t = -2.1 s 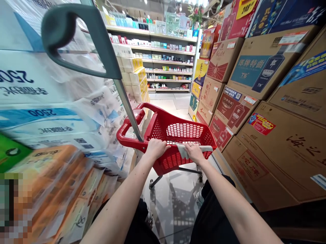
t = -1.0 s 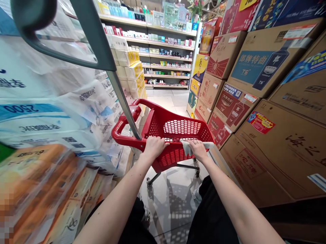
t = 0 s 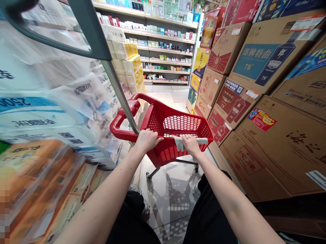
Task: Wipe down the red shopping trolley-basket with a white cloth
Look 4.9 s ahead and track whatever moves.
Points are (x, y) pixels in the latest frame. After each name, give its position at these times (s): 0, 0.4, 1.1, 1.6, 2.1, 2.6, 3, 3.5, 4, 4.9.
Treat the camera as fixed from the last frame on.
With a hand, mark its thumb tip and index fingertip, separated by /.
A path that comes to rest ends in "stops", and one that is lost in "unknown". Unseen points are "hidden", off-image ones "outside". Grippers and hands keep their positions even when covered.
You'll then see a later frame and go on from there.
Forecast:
white cloth: (185, 142) (192, 141) (190, 142) (183, 141) (194, 141) (188, 141) (181, 140) (193, 138) (181, 139) (181, 140)
left hand: (164, 138)/(155, 138) (165, 137)/(156, 137) (165, 137)/(156, 137) (165, 138)/(156, 138) (167, 138)/(158, 138) (168, 139)/(158, 138) (172, 137)/(162, 137) (171, 136)/(164, 136) (173, 138)/(166, 136) (174, 138)/(167, 137)
right hand: (181, 141)/(181, 138) (188, 139)/(188, 137) (186, 139)/(186, 136) (180, 140)/(178, 137) (190, 140)/(188, 135) (185, 139)/(182, 133) (178, 138)/(175, 132) (190, 137)/(190, 134) (177, 139)/(176, 136) (176, 139)/(175, 136)

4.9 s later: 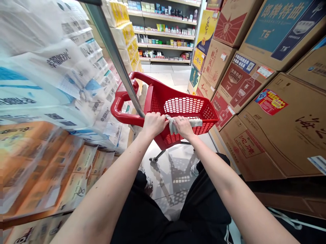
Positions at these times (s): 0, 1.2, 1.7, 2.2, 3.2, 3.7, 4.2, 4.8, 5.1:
white cloth: (179, 124) (179, 122) (193, 123) (201, 123) (195, 123) (185, 125) (181, 127) (186, 122) (182, 125)
left hand: (170, 121)/(163, 120) (170, 120)/(163, 119) (169, 121)/(163, 121) (170, 121)/(163, 120) (177, 120)/(169, 120) (179, 118)/(171, 120) (177, 118)/(171, 121) stops
right hand: (173, 122)/(172, 119) (175, 118)/(174, 118) (193, 126)/(190, 118) (197, 124)/(198, 118) (194, 123)/(195, 120) (185, 125)/(185, 122) (182, 126)/(180, 124) (186, 123)/(186, 122) (179, 124)/(177, 120)

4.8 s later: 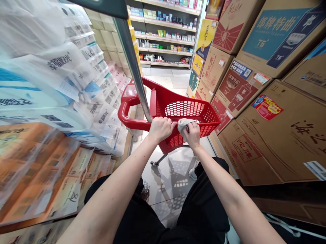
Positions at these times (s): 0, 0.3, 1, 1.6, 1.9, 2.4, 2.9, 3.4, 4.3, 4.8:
red shopping trolley-basket: (168, 117) (168, 117) (168, 117) (169, 118) (169, 119) (170, 120) (171, 121) stops
white cloth: (185, 126) (181, 129) (180, 130) (180, 130) (180, 131) (173, 131) (171, 134) (178, 135) (167, 136) (160, 134)
left hand: (176, 124)/(169, 126) (175, 124)/(168, 126) (176, 125)/(167, 127) (155, 128)/(160, 124) (140, 115)/(139, 111) (144, 117)/(140, 123) (143, 118)/(140, 123) (145, 120)/(143, 125) (147, 119)/(143, 125) (147, 117)/(144, 119)
right hand: (185, 127)/(185, 126) (178, 127)/(176, 123) (174, 127)/(174, 124) (173, 127)/(177, 125) (174, 128)/(178, 126) (165, 129)/(169, 126) (165, 130)/(165, 127) (174, 133)/(171, 130) (160, 132)/(161, 127) (154, 126)/(156, 128)

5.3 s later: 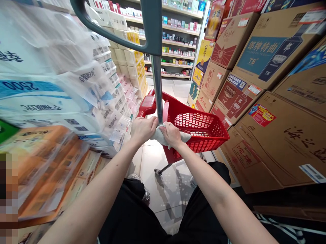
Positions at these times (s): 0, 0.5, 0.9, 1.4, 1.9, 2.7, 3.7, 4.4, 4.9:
red shopping trolley-basket: (178, 125) (179, 125) (177, 124) (177, 125) (178, 126) (179, 125) (184, 126) (185, 123) (183, 123)
white cloth: (166, 136) (165, 135) (163, 135) (160, 134) (155, 122) (159, 130) (171, 136) (173, 132) (174, 131)
left hand: (157, 120)/(155, 122) (154, 117)/(156, 119) (151, 115)/(155, 117) (151, 116)/(156, 115) (152, 119)/(152, 119) (151, 112)/(156, 119) (159, 113)/(164, 120) (163, 113)/(165, 121) (164, 113)/(167, 121)
right hand: (160, 128)/(162, 129) (160, 127)/(163, 128) (158, 129)/(162, 130) (155, 126)/(158, 124) (156, 106)/(157, 102) (155, 123)/(159, 117) (166, 132)/(171, 129) (166, 125)/(170, 126) (167, 127)/(172, 128)

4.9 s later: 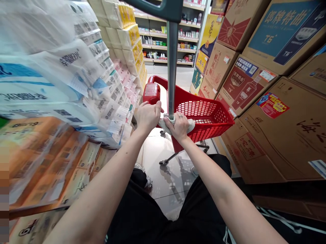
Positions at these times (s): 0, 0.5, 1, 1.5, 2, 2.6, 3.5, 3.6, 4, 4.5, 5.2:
red shopping trolley-basket: (182, 114) (180, 112) (178, 110) (181, 110) (180, 109) stops
white cloth: (173, 123) (179, 123) (177, 123) (185, 121) (185, 122) (185, 123) (189, 121) (188, 121) (187, 117) (188, 123) (194, 106)
left hand: (160, 103)/(164, 112) (167, 107)/(169, 115) (166, 109)/(165, 117) (170, 110)/(168, 119) (170, 109)/(168, 121) (170, 109)/(169, 118) (177, 108)/(175, 117) (177, 108)/(175, 117) (176, 107)/(174, 116) (175, 108)/(175, 116) (177, 108)/(176, 116)
right hand: (164, 118)/(171, 119) (174, 117)/(177, 119) (173, 116)/(174, 118) (182, 112)/(178, 118) unknown

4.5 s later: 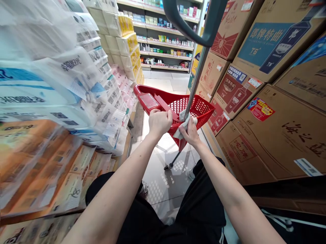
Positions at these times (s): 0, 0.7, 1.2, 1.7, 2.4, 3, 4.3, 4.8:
white cloth: (184, 125) (188, 109) (185, 117) (186, 119) (181, 119) (181, 119) (182, 122) (192, 122)
left hand: (171, 112)/(171, 119) (173, 111)/(173, 119) (172, 110)/(175, 116) (171, 110)/(174, 115) (171, 109)/(174, 115) (173, 108)/(175, 112) (165, 107)/(168, 104) (174, 110)/(175, 107)
right hand: (181, 126)/(184, 116) (190, 100)/(191, 92) (188, 114)/(185, 114) (188, 119)/(186, 114) (179, 125)/(177, 122) (181, 125)/(177, 120) (179, 122)/(178, 127) (191, 120)/(190, 127)

